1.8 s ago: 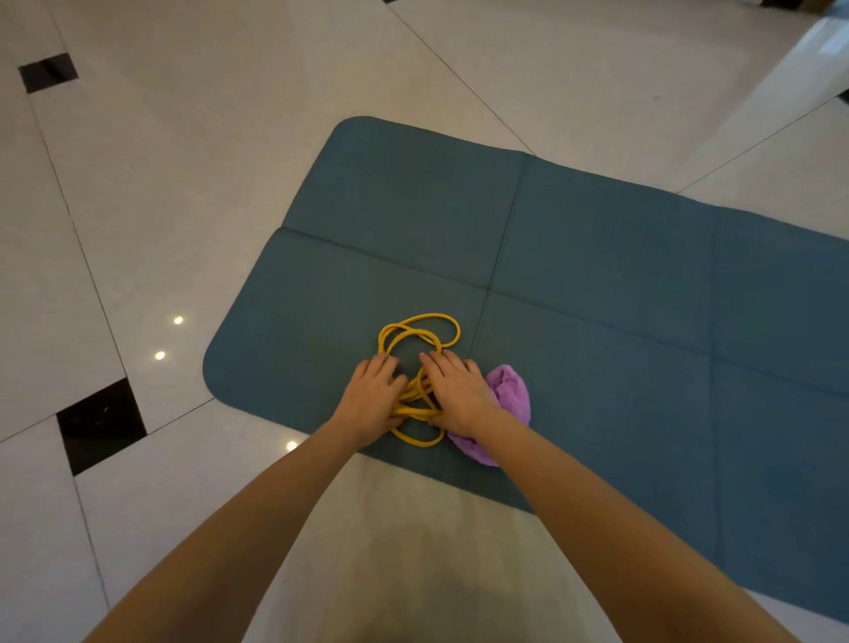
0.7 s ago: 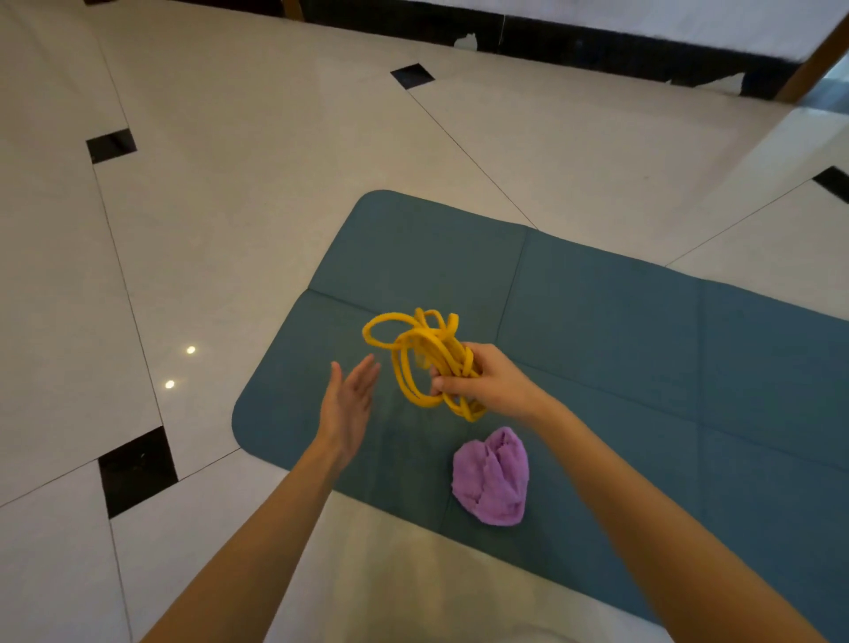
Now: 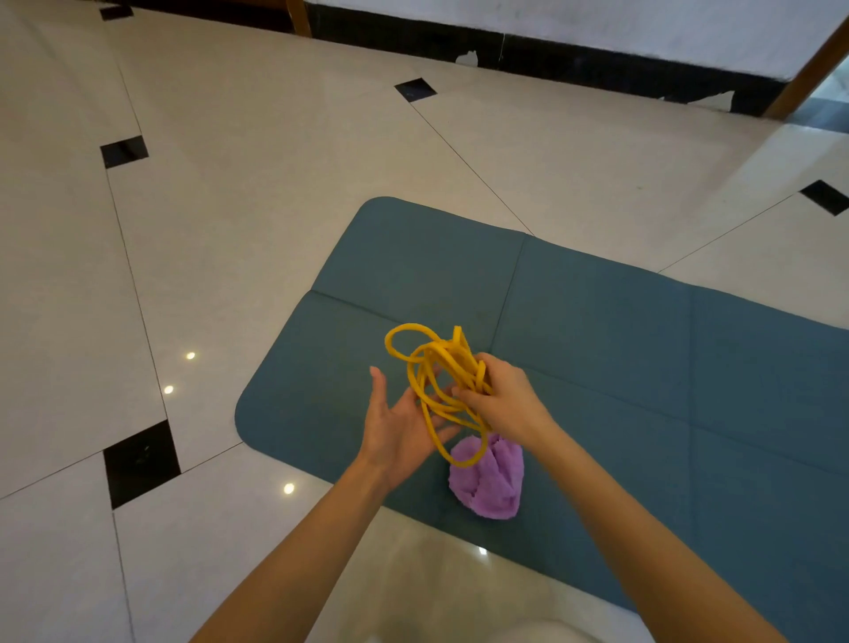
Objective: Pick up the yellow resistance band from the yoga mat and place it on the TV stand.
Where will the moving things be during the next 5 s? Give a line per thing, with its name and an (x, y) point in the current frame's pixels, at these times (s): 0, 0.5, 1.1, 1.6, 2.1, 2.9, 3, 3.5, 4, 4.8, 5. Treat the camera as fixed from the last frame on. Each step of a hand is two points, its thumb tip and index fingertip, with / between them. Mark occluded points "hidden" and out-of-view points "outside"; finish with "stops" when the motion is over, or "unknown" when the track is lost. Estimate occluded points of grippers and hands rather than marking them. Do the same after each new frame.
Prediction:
yellow resistance band: (444, 382) (412, 388) (408, 392) hidden hidden hidden hidden hidden hidden hidden hidden
left hand: (384, 360)/(452, 368) (463, 376)/(473, 378) (426, 362)/(433, 353) unknown
right hand: (451, 388)/(465, 388) (440, 460)/(438, 413) (504, 367)/(492, 355) outside unknown

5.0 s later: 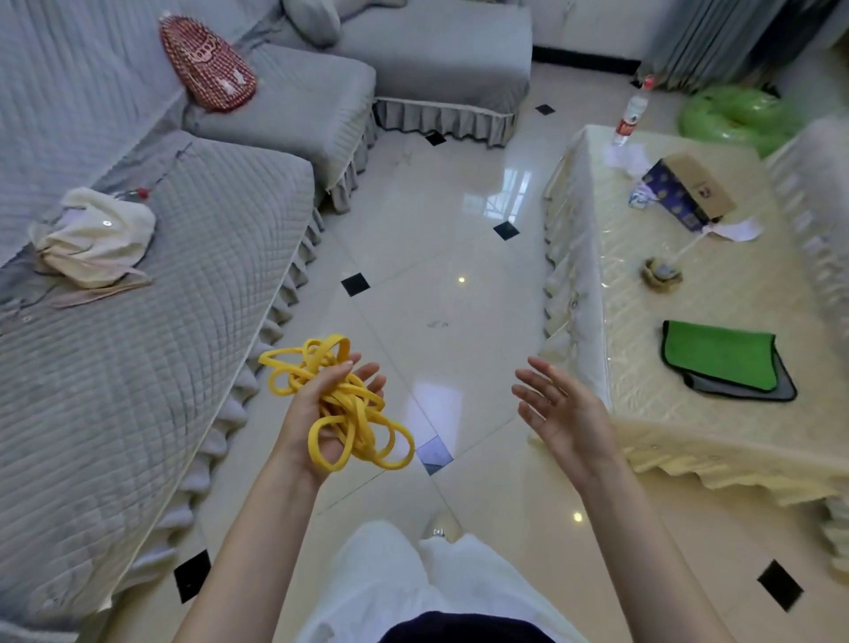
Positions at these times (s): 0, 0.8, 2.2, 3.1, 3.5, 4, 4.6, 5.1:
yellow resistance band: (341, 399) (391, 121) outside outside outside outside outside outside
left hand: (355, 362)/(366, 355) (404, 96)/(411, 97) outside outside outside outside outside outside
right hand: (543, 367)/(526, 359) (521, 120)/(511, 114) outside outside outside outside outside outside

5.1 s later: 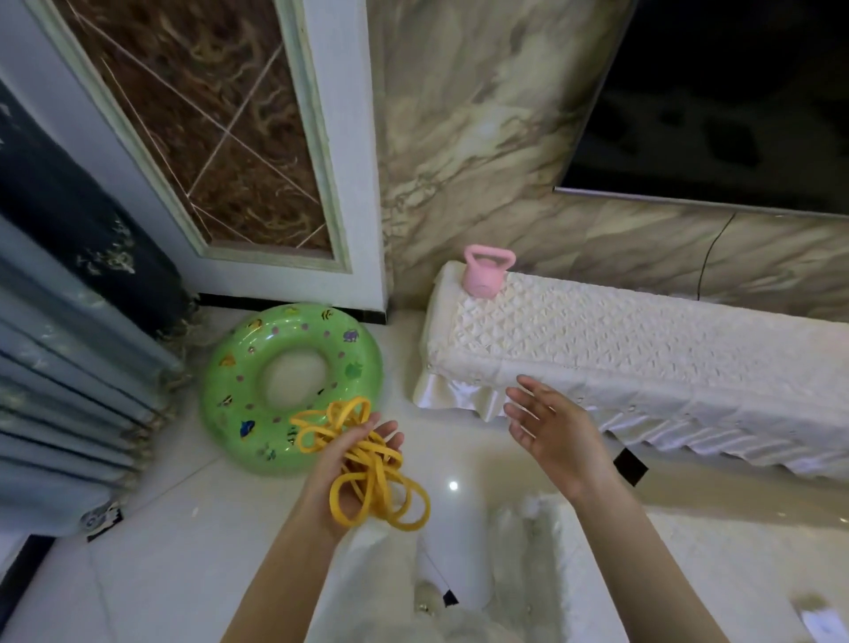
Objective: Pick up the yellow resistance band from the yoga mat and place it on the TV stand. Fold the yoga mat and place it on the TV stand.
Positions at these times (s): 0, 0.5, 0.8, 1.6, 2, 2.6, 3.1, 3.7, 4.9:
yellow resistance band: (363, 460) (392, 306) (424, 293) (453, 319) (460, 337) (465, 339) (477, 326) (471, 331) (471, 331)
left hand: (376, 421)/(390, 416) (414, 260)/(422, 257) (449, 249)/(453, 250) (477, 283)/(472, 279) (480, 304)/(461, 308) (488, 317)/(453, 305) (488, 297)/(470, 300) (509, 210)/(515, 212) (689, 228)/(698, 248)
right hand: (530, 391)/(514, 378) (540, 278)/(530, 267) (551, 241)/(543, 231) (533, 263)/(527, 257) (517, 296)/(511, 291) (514, 307)/(510, 301) (529, 286)/(525, 281) (583, 236)/(579, 226) (671, 415)/(693, 405)

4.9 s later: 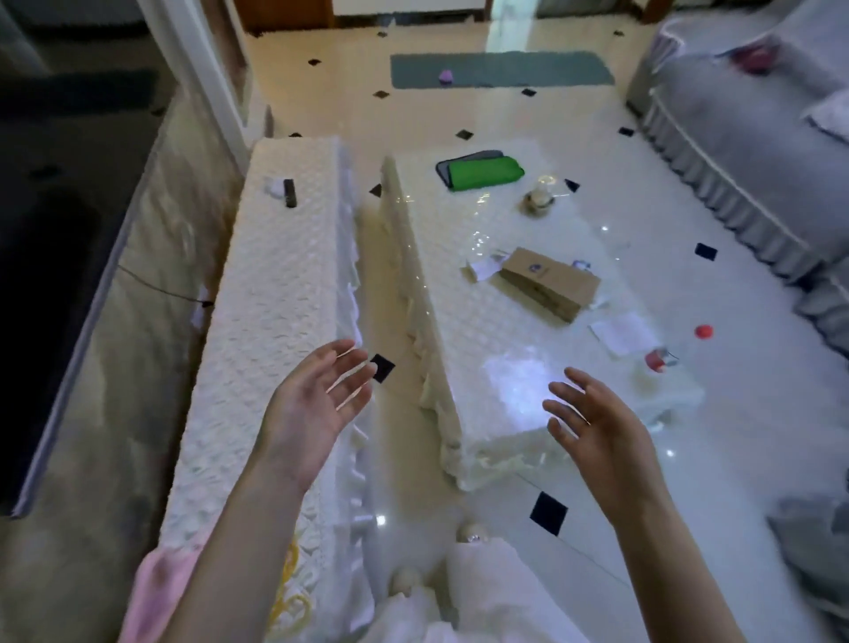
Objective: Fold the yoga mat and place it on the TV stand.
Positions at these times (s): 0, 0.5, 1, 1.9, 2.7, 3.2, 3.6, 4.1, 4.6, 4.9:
left hand: (340, 356)/(356, 343) (712, 353)/(721, 347) outside outside outside outside outside (805, 27)/(815, 21) outside outside
right hand: (574, 390)/(561, 371) outside outside outside outside outside outside outside outside outside

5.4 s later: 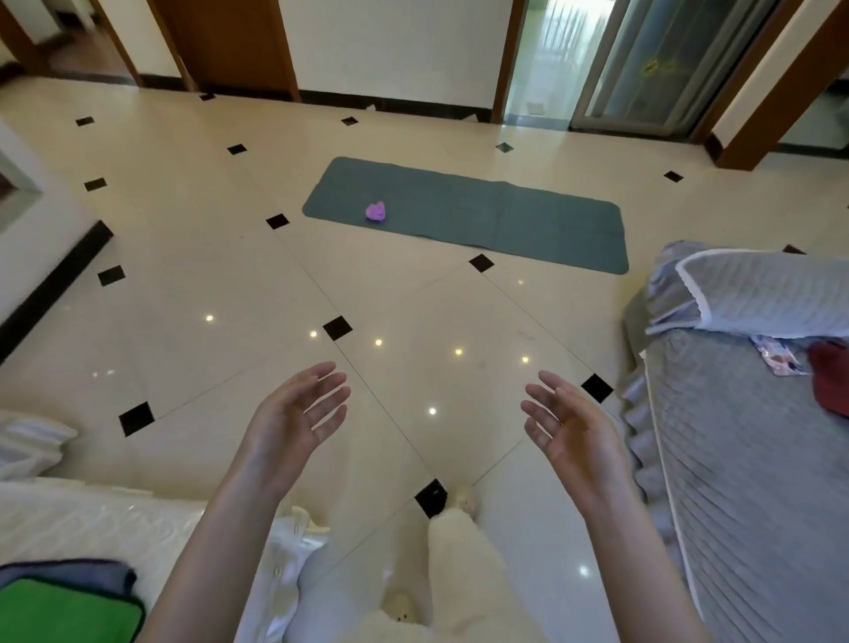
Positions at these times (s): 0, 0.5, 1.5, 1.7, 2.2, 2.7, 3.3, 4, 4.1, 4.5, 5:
left hand: (319, 377)/(338, 365) (359, 204)/(370, 195) (319, 61)/(326, 57) (315, 53)/(324, 50) (326, 27)/(332, 26) (333, 21)/(339, 21) (328, 66)/(333, 73) (364, 207)/(366, 201) (367, 215)/(369, 204) (374, 221)/(376, 210) (358, 224)/(358, 215)
right hand: (551, 392)/(535, 375) (518, 213)/(507, 202) (416, 67)/(409, 61) (414, 58)/(408, 55) (408, 29)/(403, 27) (400, 29)/(396, 28) (374, 85)/(371, 81) (377, 202)/(380, 200) (377, 209)/(381, 204) (374, 220)/(380, 207) (363, 222)/(361, 213)

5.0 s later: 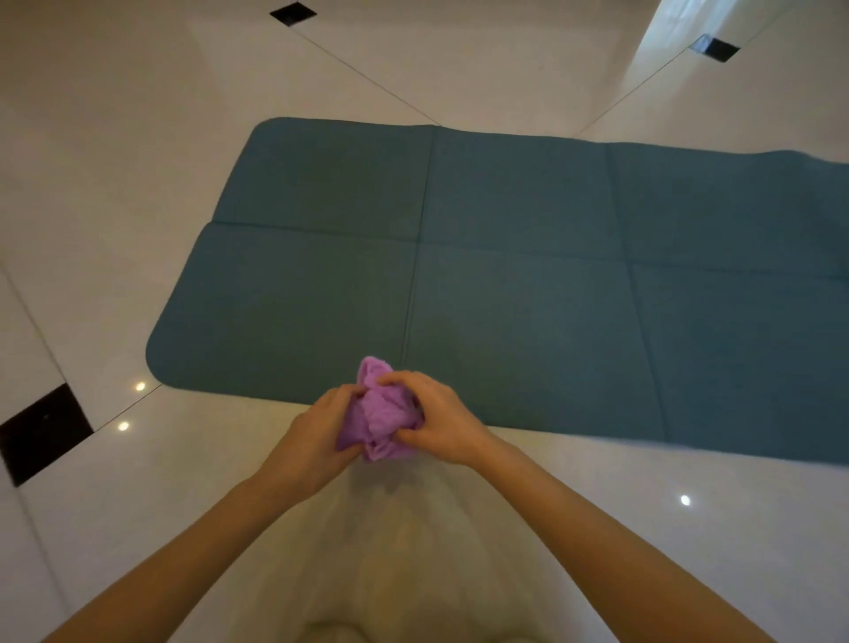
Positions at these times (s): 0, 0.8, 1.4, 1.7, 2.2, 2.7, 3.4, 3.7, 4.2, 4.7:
purple cloth: (379, 411) (367, 471) (367, 471) (367, 471) (367, 471) hidden hidden hidden hidden hidden
teal and green yoga mat: (557, 272) (557, 272) (557, 272) (584, 278) (615, 235) (588, 191) (565, 170) (547, 181) (580, 199) (580, 199)
left hand: (373, 443)/(368, 393) (334, 398)/(330, 381) (408, 434)/(425, 376) (400, 373)/(413, 365) (436, 203)/(438, 204) (456, 176)/(481, 81) (486, 149)/(488, 82) (510, 204)/(504, 155) (507, 207)/(495, 176) (496, 252)/(506, 226)
right hand: (395, 432)/(380, 381) (453, 394)/(452, 359) (462, 410)/(477, 400) (484, 381)/(478, 376) (585, 252)/(587, 257) (617, 141)/(621, 119) (558, 55)/(548, 47) (541, 88)/(534, 74) (543, 201)/(542, 178) (595, 253)/(582, 237)

